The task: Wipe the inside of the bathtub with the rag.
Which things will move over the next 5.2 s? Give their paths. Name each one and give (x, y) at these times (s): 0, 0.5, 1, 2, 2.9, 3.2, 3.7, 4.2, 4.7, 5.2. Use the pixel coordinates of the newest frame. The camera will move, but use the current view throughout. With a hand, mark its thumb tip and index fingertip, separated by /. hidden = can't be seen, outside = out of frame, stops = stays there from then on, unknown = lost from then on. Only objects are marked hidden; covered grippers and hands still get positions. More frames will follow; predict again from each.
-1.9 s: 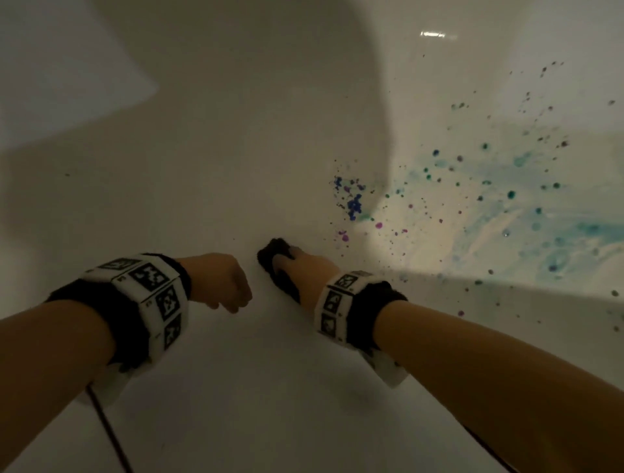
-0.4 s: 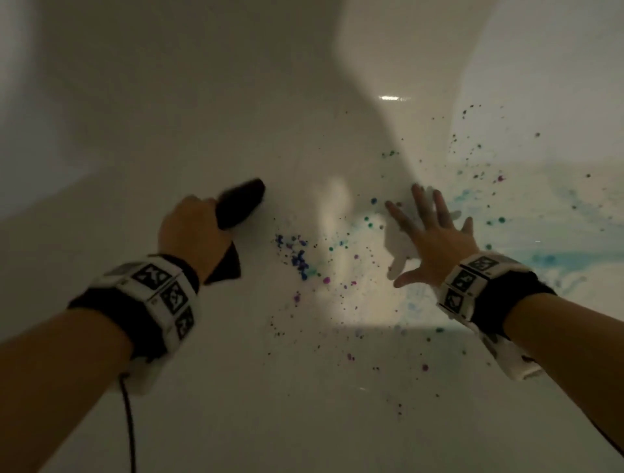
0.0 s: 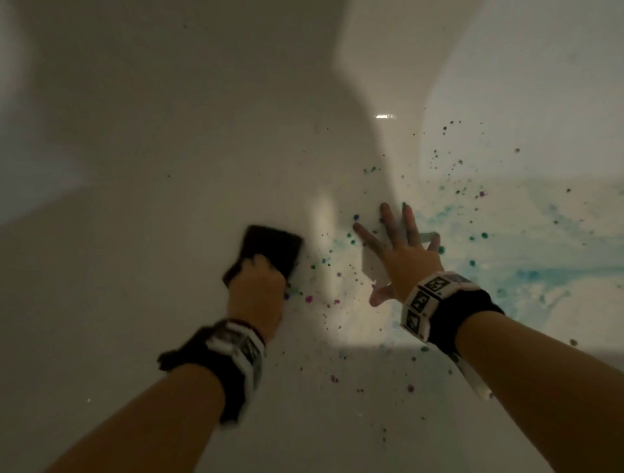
black rag: (267, 256) (229, 103) (318, 203) (331, 261) (245, 294) (371, 345) (194, 361) (382, 398) (174, 431) (392, 464)
left hand: (266, 300)/(258, 283) (219, 103)/(203, 101) (284, 245)/(295, 216) (314, 301)/(327, 274) (260, 288)/(256, 270) (369, 341)/(369, 308) (217, 371)/(197, 331) (380, 381)/(373, 365) (216, 400)/(193, 367) (397, 441)/(380, 434)
right hand: (368, 306)/(356, 223) (388, 274)/(394, 190) (390, 271)/(395, 190) (389, 269)/(397, 188) (394, 263)/(391, 192) (394, 323)/(390, 239) (412, 325)/(394, 250) (413, 314)/(395, 248) (417, 305)/(393, 252) (422, 311)/(395, 258)

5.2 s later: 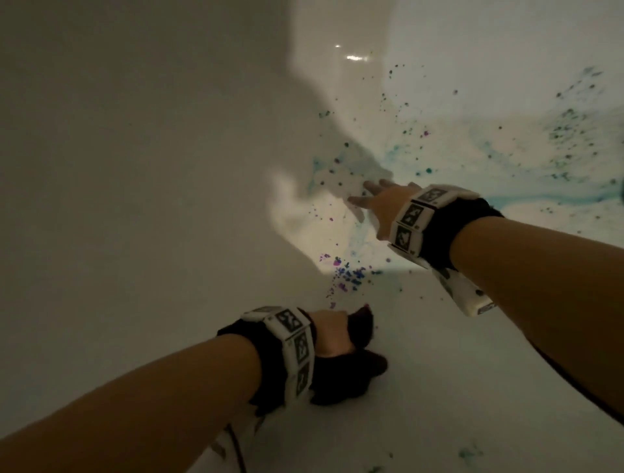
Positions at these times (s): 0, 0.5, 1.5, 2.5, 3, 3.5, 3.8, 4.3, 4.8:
black rag: (349, 361) (304, 275) outside (365, 441) (346, 264) (305, 231) (307, 218) (302, 171) (251, 177)
left hand: (352, 340)/(340, 342) (323, 253)/(326, 245) outside (271, 397)/(265, 329) (263, 312)/(261, 243) (232, 281)/(263, 243) (228, 244)/(249, 214) (212, 232)/(230, 191) (231, 220)/(215, 152)
right hand: (373, 235)/(349, 193) (330, 267)/(313, 233) outside (378, 437)/(333, 414) (354, 277)/(330, 257) (310, 238)/(297, 219) (305, 224)/(304, 208) (310, 176)/(296, 153) (258, 191)/(246, 164)

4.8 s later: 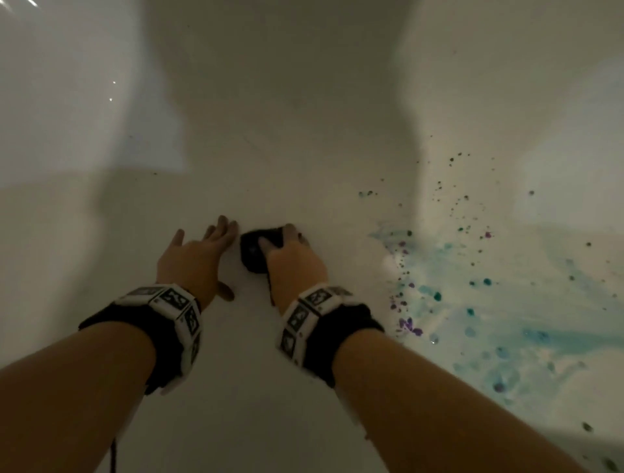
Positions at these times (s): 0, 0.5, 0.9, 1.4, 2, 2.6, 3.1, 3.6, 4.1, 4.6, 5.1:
black rag: (265, 252) (385, 203) (200, 50) (288, 240) (373, 105) (416, 170) (416, 237) (454, 220) outside outside (474, 4)
left hand: (233, 295)/(234, 216) (265, 285)/(212, 208) (264, 284)/(209, 210) (262, 284)/(207, 209) (300, 297)/(286, 211) (300, 296)/(283, 208) (299, 297)/(285, 208) (330, 302)/(328, 217) (325, 291)/(326, 214) (313, 288)/(319, 223) (299, 241)/(322, 203)
right hand: (270, 271)/(264, 235) (390, 213)/(381, 181) (186, 29)/outside (302, 255)/(304, 264) (388, 91)/(380, 57) (436, 201)/(408, 169) (428, 246)/(408, 224) (453, 258)/(440, 236) outside outside (477, 24)/(459, 33)

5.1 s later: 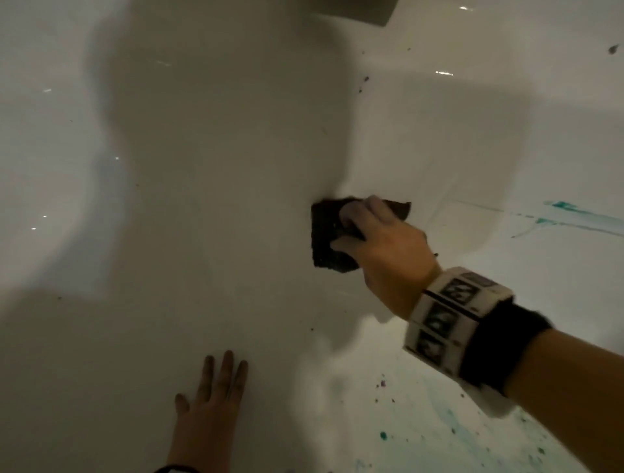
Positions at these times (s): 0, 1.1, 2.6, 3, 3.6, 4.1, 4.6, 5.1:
black rag: (345, 232) (345, 312) (353, 397) outside outside outside outside outside
left hand: (206, 385)/(238, 341) (221, 468)/(239, 362) outside/(242, 361) outside/(242, 363) outside/(191, 440) outside/(184, 446) outside/(118, 430) outside/(117, 428)
right hand: (346, 248)/(339, 244) (353, 355)/(342, 323) (361, 415)/(340, 382) outside outside outside outside outside

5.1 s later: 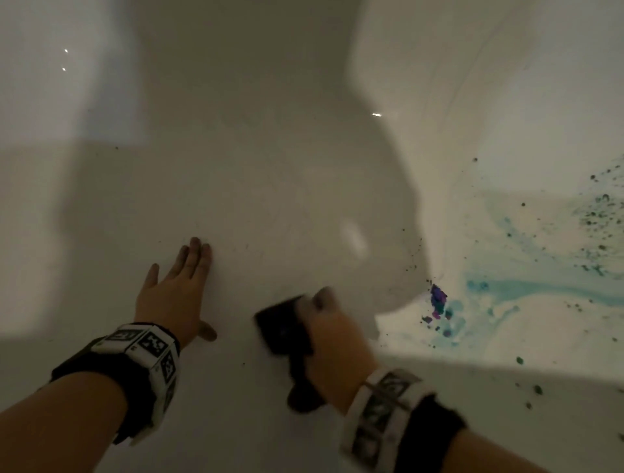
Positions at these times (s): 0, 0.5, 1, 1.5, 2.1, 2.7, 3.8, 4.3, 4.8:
black rag: (291, 339) (432, 266) outside (427, 343) (357, 331) (360, 394) hidden hidden hidden
left hand: (223, 336)/(203, 242) (225, 331)/(207, 242) outside/(261, 414) (273, 429)/(290, 350) (237, 341)/(285, 301) (241, 346)/(287, 300) unknown
right hand: (298, 345)/(289, 305) (436, 262)/(440, 243) outside (432, 347)/(421, 311) (366, 325)/(361, 301) (367, 388)/(347, 355) unknown

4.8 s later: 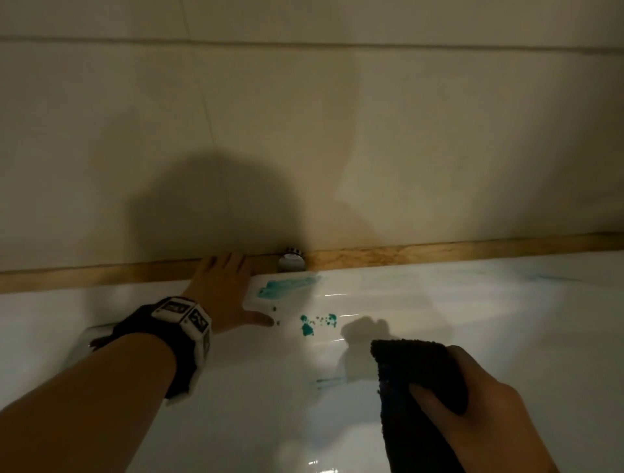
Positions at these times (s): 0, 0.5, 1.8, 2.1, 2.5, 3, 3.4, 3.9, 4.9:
black rag: (417, 400) (360, 312) (308, 284) (297, 295) (347, 304) (321, 331) (293, 297) (315, 339) (281, 364)
left hand: (282, 330)/(255, 269) (292, 311)/(257, 290) (283, 325)/(262, 282) (272, 306)/(256, 284) (283, 306)/(261, 275) (277, 319)/(263, 280) (274, 318)/(261, 282) (273, 337)/(260, 281) (275, 307)/(259, 286)
right hand: (406, 392)/(417, 379) (361, 263)/(349, 256) (306, 282)/(285, 259) (283, 324)/(261, 301) (342, 327)/(333, 290) (306, 363)/(297, 335) (274, 311)/(259, 289) (307, 386)/(265, 337) (267, 418)/(250, 376)

